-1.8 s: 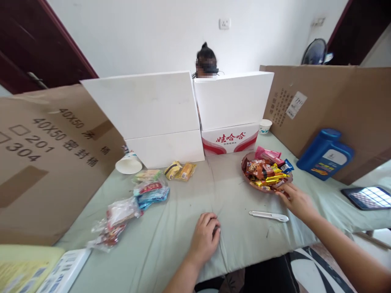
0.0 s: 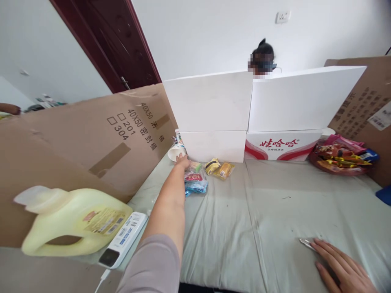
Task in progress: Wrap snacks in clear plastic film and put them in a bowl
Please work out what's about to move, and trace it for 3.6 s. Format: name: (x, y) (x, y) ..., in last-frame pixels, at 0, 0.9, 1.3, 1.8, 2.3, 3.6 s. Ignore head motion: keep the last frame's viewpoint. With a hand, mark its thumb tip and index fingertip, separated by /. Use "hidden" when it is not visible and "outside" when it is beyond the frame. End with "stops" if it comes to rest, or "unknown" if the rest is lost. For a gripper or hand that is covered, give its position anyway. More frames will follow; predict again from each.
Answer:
paper bowl with blue pattern: (177, 152) (268, 174) (273, 170) stops
yellow-orange snack packet: (225, 170) (225, 170) (232, 174) (257, 231) (255, 229) (264, 239)
clear plastic film: (225, 170) (225, 170) (232, 174) (256, 230) (253, 227) (254, 232)
left hand: (191, 157)/(188, 154) (262, 183)/(260, 177) (235, 181)/(236, 172) (247, 219)/(246, 214) (256, 242)/(250, 213) (232, 220)/(230, 220)
right hand: (319, 268)/(312, 244) (319, 264)/(313, 244) (320, 262)/(313, 244) (319, 254)/(306, 243) (270, 239)/(259, 233) (300, 227)/(293, 221)

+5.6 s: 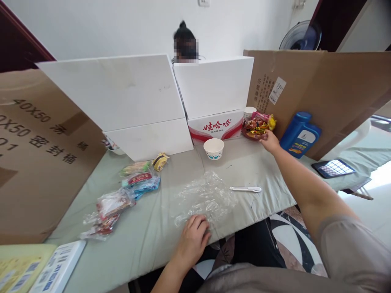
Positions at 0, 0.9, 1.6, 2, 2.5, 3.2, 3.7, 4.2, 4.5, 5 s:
clear plastic film: (202, 199) (205, 219) (199, 217) (201, 219) (204, 222) (204, 221) (202, 215) (201, 216) (205, 220) (211, 213)
left hand: (205, 231)/(209, 230) (178, 236)/(176, 233) (195, 226)/(197, 220) (202, 231)/(203, 218) (204, 233)/(205, 217) (176, 251)/(181, 250) (172, 217)/(170, 210) (184, 233)/(176, 215) (193, 235)/(193, 224) (217, 251)/(224, 234)
right hand: (258, 137)/(263, 128) (231, 213)/(228, 210) (220, 206)/(217, 196) (226, 206)/(214, 199) (216, 230)/(207, 212) (238, 225)/(234, 226) (227, 200)/(228, 195) (222, 235)/(218, 206) (239, 228)/(231, 216) (228, 225)/(219, 226)

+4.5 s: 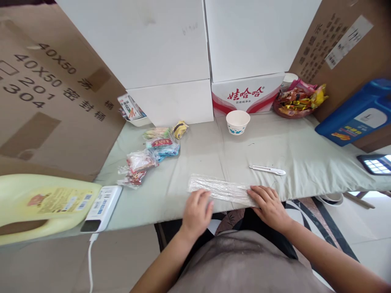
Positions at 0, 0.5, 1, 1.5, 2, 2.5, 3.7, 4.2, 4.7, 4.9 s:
clear plastic film: (221, 190) (229, 186) (222, 182) (229, 182) (230, 186) (228, 187) (226, 181) (233, 168) hidden hidden
left hand: (210, 201)/(210, 192) (231, 219)/(240, 206) (227, 207)/(228, 190) (221, 182)/(222, 179) (226, 188)/(228, 176) (226, 189)/(227, 176) (223, 185)/(222, 185) (217, 185)/(220, 182) (219, 185)/(222, 182) (220, 188)/(223, 183)
right hand: (254, 204)/(248, 192) (249, 201)/(239, 199) (224, 171)/(219, 165) (235, 164)/(235, 155) (236, 213)/(226, 204) (232, 211)/(227, 203) (232, 169)/(231, 168) (238, 167)/(234, 169) (227, 129)/(228, 125) (233, 122)/(234, 122)

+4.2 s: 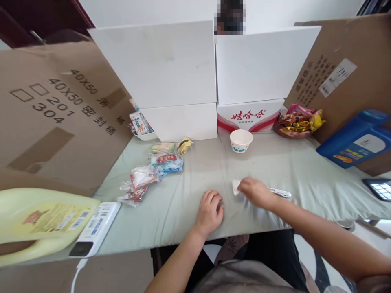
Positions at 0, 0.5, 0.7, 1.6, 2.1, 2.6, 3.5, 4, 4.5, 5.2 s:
wrapped red and green snack packet: (165, 159) (165, 159) (165, 159) (156, 157) (145, 168) (143, 171) (162, 192) (149, 192) (147, 192) (147, 197)
left hand: (220, 205)/(223, 202) (222, 206)/(225, 203) (223, 208)/(226, 203) (157, 162)/(161, 155) (144, 175)/(150, 164) (139, 173)/(143, 161) (151, 188)/(151, 189) (158, 205)/(155, 190) (159, 207)/(153, 194) (141, 173)/(141, 169)
right hand: (241, 187)/(238, 188) (230, 146)/(231, 143) (236, 140)/(237, 140) (254, 206)/(252, 202) (254, 206)/(252, 202) (254, 206)/(252, 202) (195, 212)/(184, 204) (172, 181)/(167, 175) unknown

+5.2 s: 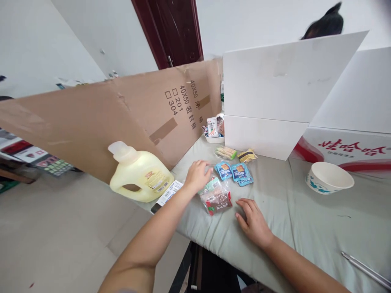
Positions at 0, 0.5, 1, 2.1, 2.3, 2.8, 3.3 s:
white square bowl: (214, 136) (215, 136) hidden (261, 190) (285, 215) (290, 225) (298, 224)
bunch of white and pink snack packets: (215, 127) (215, 126) hidden (267, 174) (291, 203) (295, 217) (292, 241)
brown chocolate snack packet: hidden hidden hidden (277, 149) (295, 177) (307, 186) (308, 198)
clear plastic film: hidden hidden hidden (277, 149) (295, 177) (307, 186) (308, 198)
left hand: (210, 169)/(210, 165) (210, 143)/(207, 138) unknown
right hand: (238, 215)/(234, 205) (240, 213)/(236, 212) (241, 212)/(238, 214) (298, 187)/(288, 173) (323, 219)/(312, 200) (321, 233)/(313, 216) (316, 238)/(309, 218)

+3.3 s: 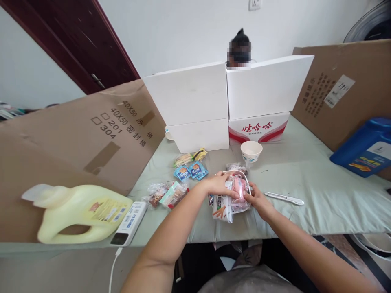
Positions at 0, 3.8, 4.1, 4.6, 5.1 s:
white square bowl: (237, 189) (240, 153) (248, 153) stops
bunch of white and pink snack packets: (229, 200) (184, 163) stops
brown chocolate snack packet: (235, 168) (235, 172) (234, 173) (254, 199) (251, 200)
clear plastic film: (235, 168) (235, 172) (234, 173) (254, 199) (251, 200)
white utility knife: (285, 198) (285, 198) (285, 198) (283, 199) (275, 199)
left hand: (237, 199)/(235, 173) (234, 182)/(235, 174) (228, 178)/(233, 175) (246, 205)/(250, 200) (242, 208)/(242, 199)
right hand: (243, 191)/(244, 182) (250, 155)/(251, 156) (263, 163)/(263, 162) (294, 205)/(286, 201) (287, 202)/(275, 198)

